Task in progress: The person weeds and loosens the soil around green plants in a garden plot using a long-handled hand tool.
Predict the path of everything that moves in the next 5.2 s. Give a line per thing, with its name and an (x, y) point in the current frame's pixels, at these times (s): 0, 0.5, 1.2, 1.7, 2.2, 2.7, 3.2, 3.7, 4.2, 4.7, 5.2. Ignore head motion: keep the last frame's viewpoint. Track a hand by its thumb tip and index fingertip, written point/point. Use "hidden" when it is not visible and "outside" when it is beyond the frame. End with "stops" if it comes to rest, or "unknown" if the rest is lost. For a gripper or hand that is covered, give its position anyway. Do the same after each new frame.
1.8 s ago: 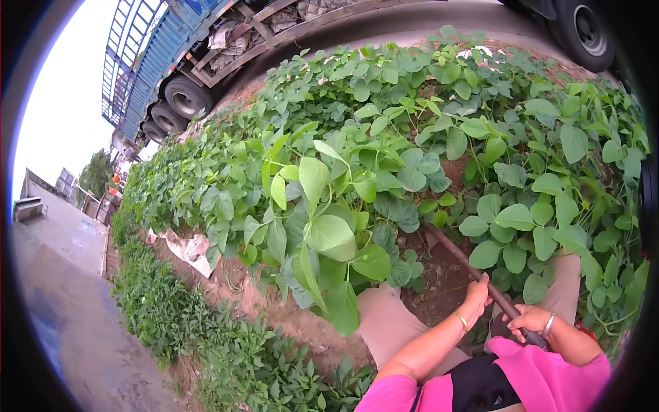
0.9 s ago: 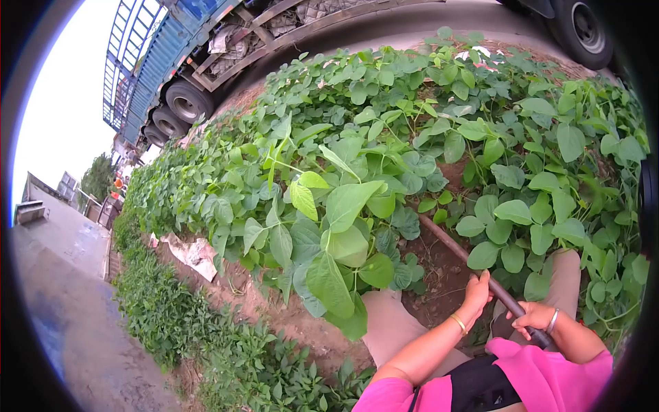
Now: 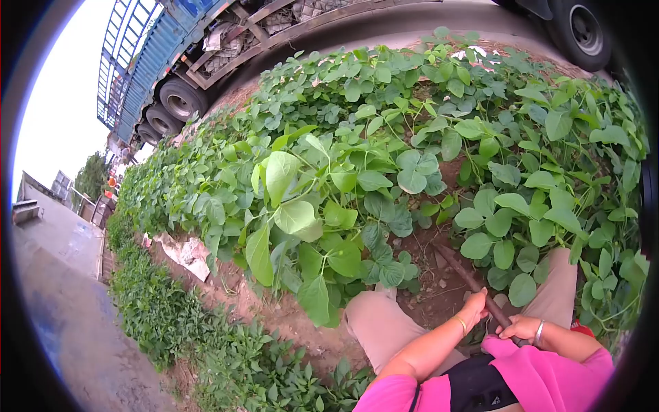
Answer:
brown-handled hoe: (473, 283) (466, 244) (463, 243) (485, 270) (475, 275) (482, 259) (486, 249) (480, 278) (474, 273) (489, 252) (492, 264)
left hand: (486, 286)/(490, 297) (496, 269)/(497, 278) (485, 264)/(489, 270) (490, 271)/(496, 278) (480, 278)/(487, 286) (494, 267)/(497, 275) (500, 266)/(503, 272) (492, 281)/(494, 290) (484, 278)/(487, 286) (499, 266)/(501, 272) (499, 271)/(500, 278)
right hand: (502, 337)/(498, 332) (517, 330)/(511, 321) (510, 326)/(505, 317) (517, 324)/(510, 318) (494, 326)/(492, 323) (510, 324)/(506, 318) (513, 327)/(511, 318) (507, 328)/(504, 325) (496, 320)/(493, 319) (510, 322)/(506, 315) (518, 322)/(513, 317)

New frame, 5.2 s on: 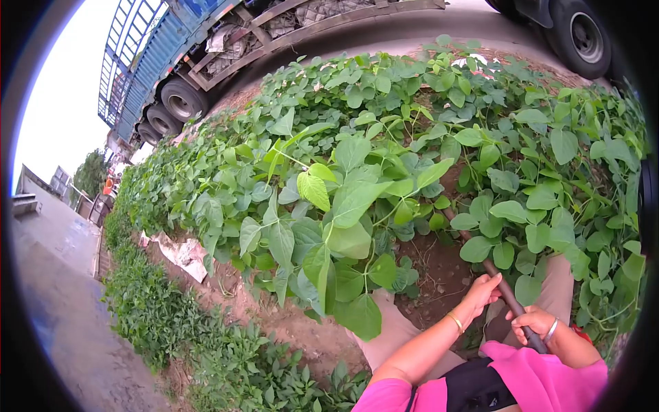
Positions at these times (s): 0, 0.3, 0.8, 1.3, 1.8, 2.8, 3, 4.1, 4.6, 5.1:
brown-handled hoe: (490, 268) (492, 287) (485, 278) (475, 287) (477, 263) (479, 281) (487, 259) (478, 287) (489, 275) (478, 280)
left hand: (497, 274)/(498, 282) (509, 296)/(511, 306) (493, 281)/(495, 292) (488, 295)/(492, 304) (493, 276)/(495, 285) (491, 285)/(493, 294) (497, 269)/(498, 276) (483, 292)/(487, 297) (498, 280)/(500, 284) (481, 275)/(483, 280)
right hand: (516, 325)/(511, 320) (529, 340)/(523, 338) (512, 331)/(506, 328) (503, 337)/(499, 336) (510, 327)/(506, 323) (508, 328)/(500, 327) (515, 326)/(508, 320) (498, 334)/(494, 333) (516, 335)/(512, 332) (508, 335)/(502, 327)

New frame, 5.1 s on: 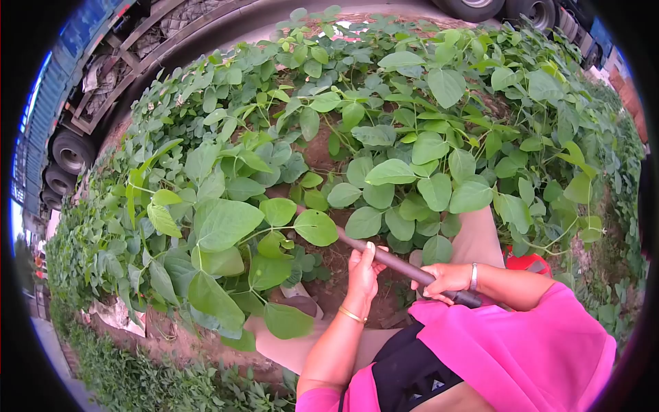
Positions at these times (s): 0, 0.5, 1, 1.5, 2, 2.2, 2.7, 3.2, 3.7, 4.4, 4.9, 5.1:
brown-handled hoe: (369, 250) (366, 261) (389, 271) (360, 264) (352, 264) (354, 253) (354, 242) (366, 249) (358, 242) (366, 265) stops
left hand: (371, 244)/(375, 248) (374, 258)/(385, 264) (380, 259)/(390, 263) (362, 259)/(374, 263) unknown
right hand: (426, 296)/(417, 290) (421, 304)/(421, 302) (406, 302)/(411, 303) (370, 300)/(374, 299) (341, 284)/(345, 283) (335, 261)/(340, 263) (342, 270)/(344, 272) (357, 267)/(360, 269) (353, 254)/(354, 255) (350, 267)/(352, 269) (350, 262)/(355, 266) (347, 270)/(350, 272)

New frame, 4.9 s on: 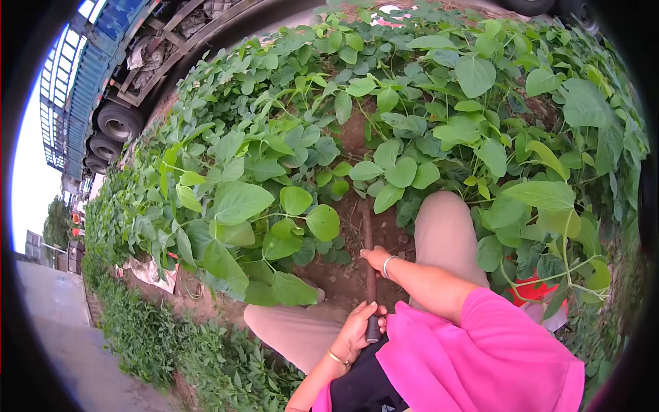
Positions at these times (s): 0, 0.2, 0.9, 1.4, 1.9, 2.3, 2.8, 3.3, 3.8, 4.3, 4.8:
brown-handled hoe: (370, 257) (367, 256) (368, 254) (364, 258) (352, 247) (366, 271) (370, 276) (362, 262) (356, 249) (367, 256) (370, 267)
left hand: (371, 302)/(374, 302) (372, 307)/(374, 309) (376, 306)/(377, 307) (366, 312)/(372, 309) (351, 319)/(358, 311) (366, 318)/(370, 319) (364, 321)/(367, 325) (353, 319)/(363, 318) (359, 310)/(367, 308) (378, 296)/(385, 296) (378, 304)/(381, 306)
right hand: (360, 251)/(365, 256) (356, 259)/(360, 262) (357, 261)/(361, 265) (354, 268)/(360, 269) (341, 261)/(349, 263) (358, 271)/(361, 274) (362, 274)/(370, 276) (353, 265)/(360, 266) (349, 249)/(355, 248) (359, 255)/(362, 253) (360, 263)/(363, 263)

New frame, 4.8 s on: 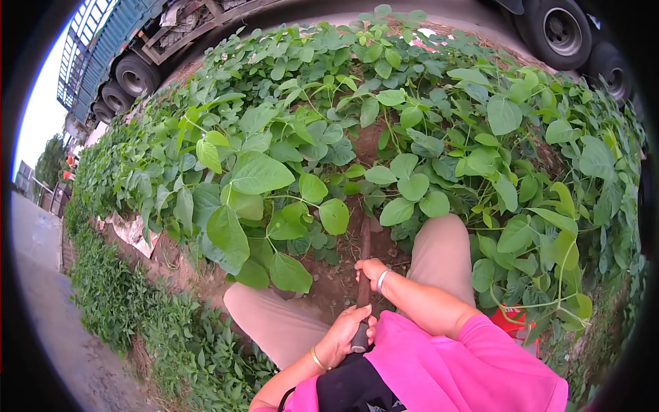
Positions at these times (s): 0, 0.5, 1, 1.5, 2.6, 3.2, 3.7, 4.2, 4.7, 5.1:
brown-handled hoe: (364, 270) (366, 267) (353, 247) (363, 269) (359, 274) (351, 267) (350, 230) (349, 250) (354, 270) (352, 243)
left hand: (369, 306)/(371, 308) (369, 307)/(373, 307) (356, 307)/(359, 298) (363, 314)/(363, 312) (352, 314)/(357, 313) (351, 323)/(352, 317) (353, 317)/(352, 300) (349, 321)/(351, 305) (346, 319)/(353, 312) (348, 306)/(353, 297)
right hand: (353, 264)/(356, 266) (356, 265)/(357, 267) (344, 241)/(347, 240) (352, 265)/(354, 266) (348, 271)/(351, 275) (342, 266)/(347, 268) (339, 239)/(343, 237) (341, 246)/(343, 247) (345, 266)/(349, 268) (344, 244)/(347, 244)

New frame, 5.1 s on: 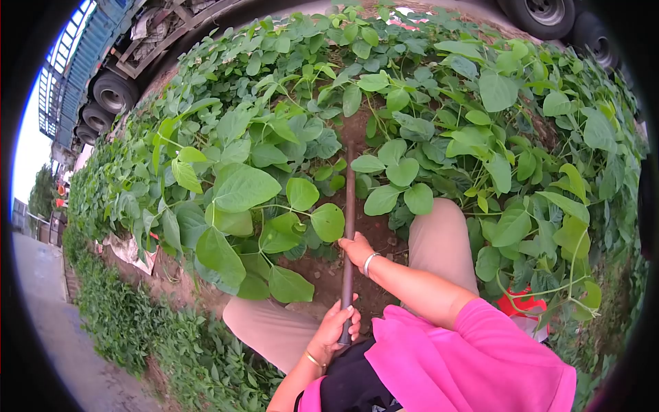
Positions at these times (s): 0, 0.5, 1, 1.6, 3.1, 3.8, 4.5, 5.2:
brown-handled hoe: (349, 241) (349, 227) (355, 259) (355, 262) (337, 280) (357, 264) stops
left hand: (352, 309)/(356, 298) (355, 312)/(359, 301) (359, 324)/(356, 321) (357, 317)/(361, 311) (340, 339)/(342, 329) (362, 317)/(364, 307) (361, 325)/(366, 318) (359, 313)/(364, 307)
right hand: (340, 242)/(344, 241) (340, 238)/(344, 234) (345, 258)/(351, 255) (348, 258)/(353, 258) (327, 277)/(332, 280) (348, 257)/(353, 255) (346, 268)/(349, 269) (346, 261)/(350, 260)

